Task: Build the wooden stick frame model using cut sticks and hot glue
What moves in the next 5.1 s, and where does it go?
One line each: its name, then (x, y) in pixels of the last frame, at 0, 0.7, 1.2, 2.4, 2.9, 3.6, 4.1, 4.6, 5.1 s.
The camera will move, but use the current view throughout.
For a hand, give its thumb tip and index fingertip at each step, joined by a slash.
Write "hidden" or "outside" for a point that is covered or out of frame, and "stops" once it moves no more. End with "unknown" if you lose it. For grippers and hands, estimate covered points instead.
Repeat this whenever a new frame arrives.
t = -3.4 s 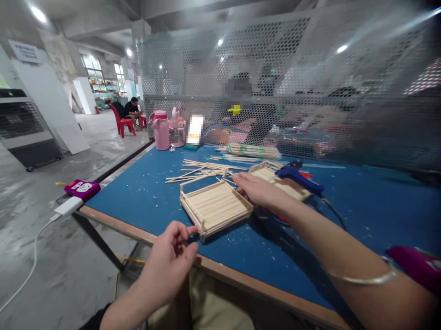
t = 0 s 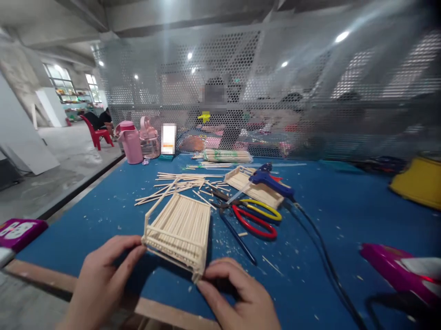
wooden stick frame model: (179, 233) (168, 225) (168, 225) (167, 230) (181, 228) (186, 216) (187, 217) (185, 228) (189, 223)
cut wooden stick: hidden hidden hidden (218, 264) (220, 285) (215, 196) (214, 197) (226, 208) (217, 188)
left hand: (143, 248)/(144, 244) (140, 256)/(140, 246) (165, 248)/(152, 247) (139, 241)/(152, 226) (153, 219)/(160, 207) (158, 208)/(156, 206) (157, 199)/(158, 198) (156, 223)/(153, 225) (164, 246)/(165, 238)
right hand: (202, 278)/(202, 281) (231, 258)/(225, 261) (239, 228)/(240, 235) (224, 263)/(201, 261) (223, 284)/(205, 278) (228, 196)/(238, 195) (220, 204)/(227, 199) (231, 206)/(235, 200) (221, 181)/(225, 179)

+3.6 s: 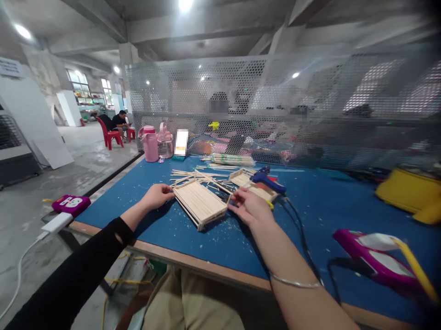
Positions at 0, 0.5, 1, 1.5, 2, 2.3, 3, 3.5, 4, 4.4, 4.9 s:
cut wooden stick: (223, 189) (222, 189) (231, 198) (225, 183) (219, 193) (193, 216) (181, 202) (181, 201) (184, 200) stops
left hand: (176, 196)/(174, 196) (176, 189)/(176, 189) (177, 205)/(174, 207) (184, 221)/(183, 217) (171, 206)/(174, 205) (184, 220)/(185, 215) (183, 221)/(188, 214) (183, 223)/(190, 215) (176, 185)/(180, 185) (177, 188)/(180, 185) (174, 189)/(179, 185)
right hand: (233, 189)/(241, 188) (227, 194)/(233, 191) (236, 196)/(239, 192) (228, 178)/(231, 177) (222, 193)/(223, 188) (200, 212)/(197, 208) (190, 217)/(185, 211) (190, 218)/(184, 211) (191, 218)/(188, 211) (191, 217)/(187, 212) (199, 209)/(197, 205)

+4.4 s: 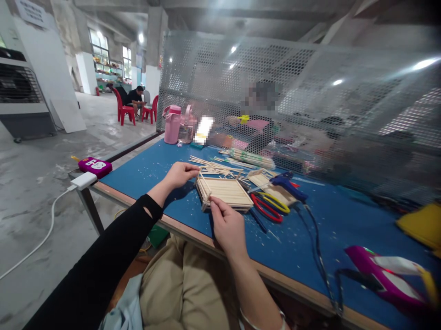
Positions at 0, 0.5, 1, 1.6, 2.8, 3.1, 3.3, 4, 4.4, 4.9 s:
left hand: (199, 173)/(202, 170) (195, 173)/(200, 171) (198, 175)/(202, 172) (198, 175)/(201, 172) (198, 175)/(201, 172) (198, 175)/(202, 173) (199, 176)/(201, 173) (206, 204)/(201, 196) (204, 203)/(206, 201) (204, 203)/(208, 200)
right hand: (212, 202)/(207, 197) (222, 196)/(217, 193) (205, 172)/(204, 179) (202, 173)/(208, 181) (201, 173)/(202, 180) (201, 173)/(201, 179) (201, 173)/(201, 179) (213, 185)/(209, 188) (213, 194)/(212, 193) (212, 197)/(207, 198)

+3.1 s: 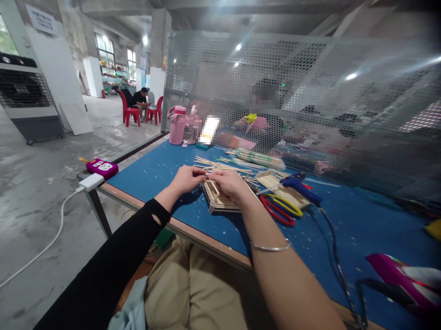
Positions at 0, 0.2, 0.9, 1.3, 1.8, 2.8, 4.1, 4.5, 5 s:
left hand: (205, 177)/(208, 174) (205, 177)/(208, 174) (213, 206)/(208, 198) (211, 206)/(213, 204) (211, 205)/(215, 203) (209, 200)/(211, 196) (198, 169)/(201, 171) (208, 168)/(208, 170) (208, 170)/(207, 169)
right hand: (208, 175)/(208, 180) (207, 175)/(207, 181) (220, 187)/(216, 190) (220, 196)/(220, 195) (219, 200)/(214, 200) (218, 191)/(214, 191) (215, 171)/(212, 175) (216, 173)/(213, 176) (211, 176)/(208, 178)

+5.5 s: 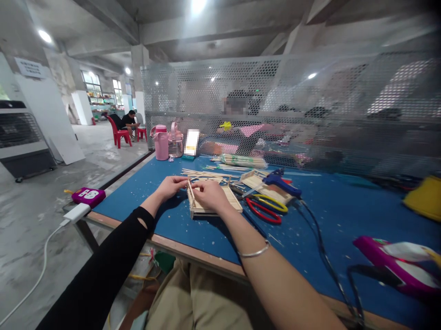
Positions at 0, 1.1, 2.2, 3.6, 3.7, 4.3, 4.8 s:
left hand: (191, 183)/(191, 181) (193, 185)/(191, 180) (193, 179)/(193, 181) (191, 184)/(194, 182) (188, 186)/(192, 180) (192, 208)/(192, 200) (194, 207)/(193, 205)

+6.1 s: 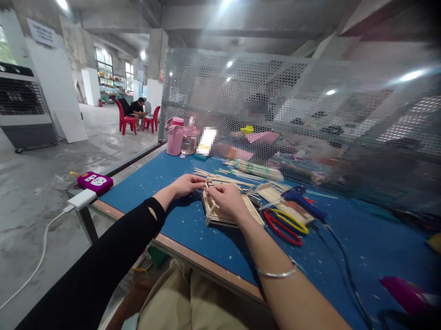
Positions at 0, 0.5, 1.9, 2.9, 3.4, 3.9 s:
cut wooden stick: (212, 193) (211, 193) (210, 194) (212, 205) (220, 208) (219, 208)
left hand: (209, 187)/(211, 185) (208, 186)/(210, 184) (208, 187)/(209, 184) (199, 206)/(203, 202) stops
right hand: (208, 189)/(214, 201) (208, 189)/(213, 200) (205, 186)/(208, 195) (241, 217)/(242, 225) (242, 221)/(236, 217) (242, 219)/(234, 218)

